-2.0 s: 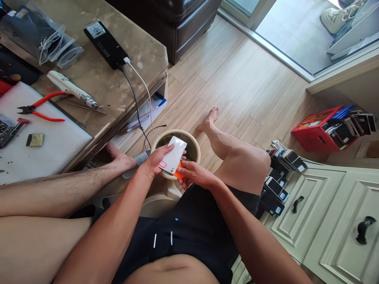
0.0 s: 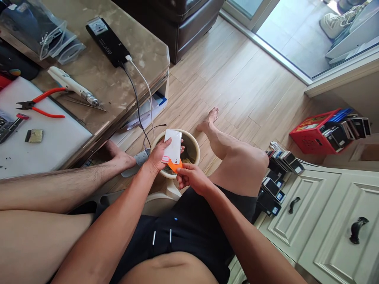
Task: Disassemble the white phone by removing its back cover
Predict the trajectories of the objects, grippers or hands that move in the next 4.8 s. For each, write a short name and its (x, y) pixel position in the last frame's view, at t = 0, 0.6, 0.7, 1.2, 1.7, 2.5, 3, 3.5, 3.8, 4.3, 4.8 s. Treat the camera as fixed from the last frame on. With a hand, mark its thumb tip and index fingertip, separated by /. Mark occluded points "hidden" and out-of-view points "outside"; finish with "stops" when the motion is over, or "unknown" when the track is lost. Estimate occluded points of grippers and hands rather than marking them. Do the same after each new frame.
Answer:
white phone back cover: (172, 147) (171, 147) (170, 147) (170, 144) (168, 153) (169, 153) (169, 153) stops
orange plastic pry tool: (175, 166) (172, 167) (172, 167) (181, 160) (190, 152) (186, 156) (182, 159) (181, 160) (181, 161) (176, 164) (175, 163)
left hand: (174, 137)/(179, 136) (169, 137)/(173, 135) (167, 137)/(172, 135) (156, 130)/(166, 131) (164, 145)/(168, 144) (162, 146)/(167, 146) (160, 146)/(165, 145) (162, 145)/(166, 146) stops
right hand: (174, 170)/(176, 172) (168, 168)/(169, 172) (167, 167)/(169, 172) (179, 161)/(179, 163) (188, 152)/(190, 154) (182, 156)/(185, 160) (178, 159)/(179, 161) (179, 160)/(179, 162) (180, 160)/(179, 163) (171, 162)/(173, 165) (173, 163)/(176, 166)

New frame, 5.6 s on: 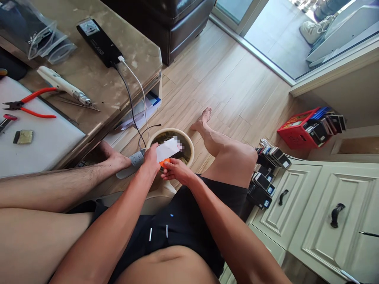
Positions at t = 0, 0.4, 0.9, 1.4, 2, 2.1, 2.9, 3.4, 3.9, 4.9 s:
white phone: (168, 150) (166, 155) (165, 157) (164, 152) (164, 150) (165, 149) (166, 151) (168, 154) (168, 157) (173, 146)
white phone back cover: (168, 149) (166, 154) (165, 156) (164, 151) (164, 150) (165, 149) (165, 149) (166, 151) (170, 149) (183, 150)
orange plastic pry tool: (165, 163) (171, 167) (169, 170) (170, 165) (170, 165) (169, 165) (163, 165) (175, 164) (190, 150) (192, 144)
left hand: (159, 143)/(163, 143) (164, 142)/(173, 146) (167, 148)/(176, 150) (165, 143)/(173, 144) (164, 143)/(170, 140) (164, 143)/(171, 141) (166, 148)/(167, 142) (169, 148)/(165, 140) (173, 153)/(169, 144) (173, 153)/(166, 134)
right hand: (162, 162)/(164, 165) (167, 169)/(171, 170) (165, 170)/(168, 171) (167, 166)/(168, 167) (167, 164)/(168, 167) (166, 164)/(166, 167) (163, 164)/(163, 169) (175, 167)/(176, 165) (183, 154)/(183, 147) (183, 148)/(184, 148)

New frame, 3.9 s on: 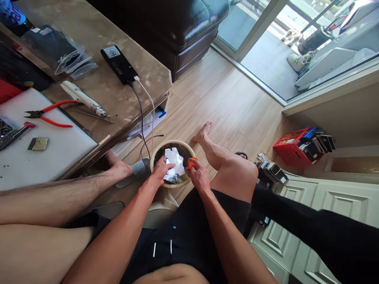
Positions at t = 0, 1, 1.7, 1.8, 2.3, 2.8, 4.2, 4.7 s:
white phone: (171, 168) (177, 158) (177, 164) (177, 164) (176, 165) (177, 165) (178, 167) (172, 166)
white phone back cover: (174, 161) (186, 162) (187, 158) (187, 158) (187, 156) stops
orange plastic pry tool: (193, 163) (196, 157) (194, 155) stops
left hand: (177, 165)/(172, 156) (177, 165)/(171, 146) (176, 162)/(174, 148) (176, 161)/(174, 148) (178, 157)/(175, 153) (177, 155)/(176, 153) (180, 157)/(177, 154) unknown
right hand: (187, 166)/(186, 159) (187, 161)/(188, 160) (188, 156)/(189, 155) stops

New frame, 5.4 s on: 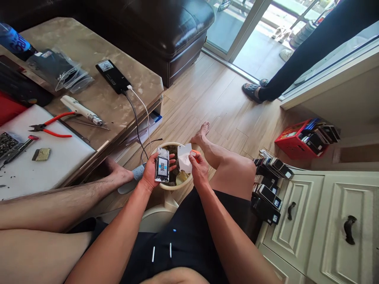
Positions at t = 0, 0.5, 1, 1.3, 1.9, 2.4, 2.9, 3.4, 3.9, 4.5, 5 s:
white phone: (162, 166) (160, 162) (164, 166) (164, 168) (168, 169) (166, 167) (163, 165) (157, 160) (155, 159) (155, 160) (157, 162)
white phone back cover: (185, 158) (188, 158) (180, 162) (180, 164) (176, 170) (178, 167) (175, 169) (169, 166) (167, 163) stops
orange plastic pry tool: (194, 154) (197, 153) (193, 153) (190, 157) (188, 159) (186, 160) (184, 159) (183, 167) (187, 166) (190, 161) (193, 159)
left hand: (158, 153)/(169, 152) (150, 148)/(169, 148) (160, 150)/(171, 155) (165, 155)/(168, 158) (171, 156)/(172, 159) (174, 161)/(171, 156) (171, 155)/(169, 153) (163, 153)/(161, 151) (160, 153)/(158, 151) (159, 153)/(158, 151) (158, 153)/(160, 154)
right hand: (190, 154)/(190, 156) (195, 153)/(194, 157) (183, 159)/(184, 160) (179, 162)/(179, 161) (172, 166)/(173, 164) (176, 162)/(176, 162) (177, 161)/(175, 161) (173, 174)/(174, 168) (175, 177)/(177, 164) (180, 171)/(181, 160) (181, 166)/(184, 158)

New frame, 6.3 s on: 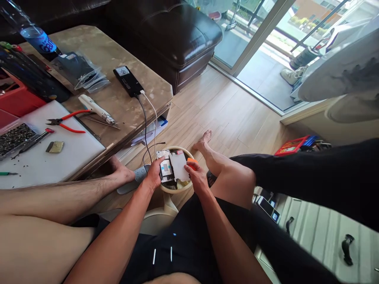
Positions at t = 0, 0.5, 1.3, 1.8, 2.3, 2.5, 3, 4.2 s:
white phone: (165, 166) (167, 170) (167, 171) (168, 169) (172, 170) (173, 171) (175, 171) (180, 167)
white phone back cover: (179, 166) (165, 134) (130, 119) stops
orange plastic pry tool: (191, 161) (177, 126) (145, 102) (186, 126) (196, 161) (189, 163) (188, 167) hidden
left hand: (168, 157)/(169, 158) (173, 161)/(171, 161) (171, 161)/(170, 161) (174, 162)/(173, 158) (177, 161)/(176, 159) (179, 163)/(173, 158) (172, 162)/(166, 156) (176, 154)/(170, 155)
right hand: (184, 164)/(184, 164) (169, 131)/(171, 132) (136, 115)/(134, 113) (180, 135)/(174, 131) (190, 165)/(186, 168) (182, 168)/(180, 171) (179, 170)/(181, 173) (185, 166)/(182, 170)

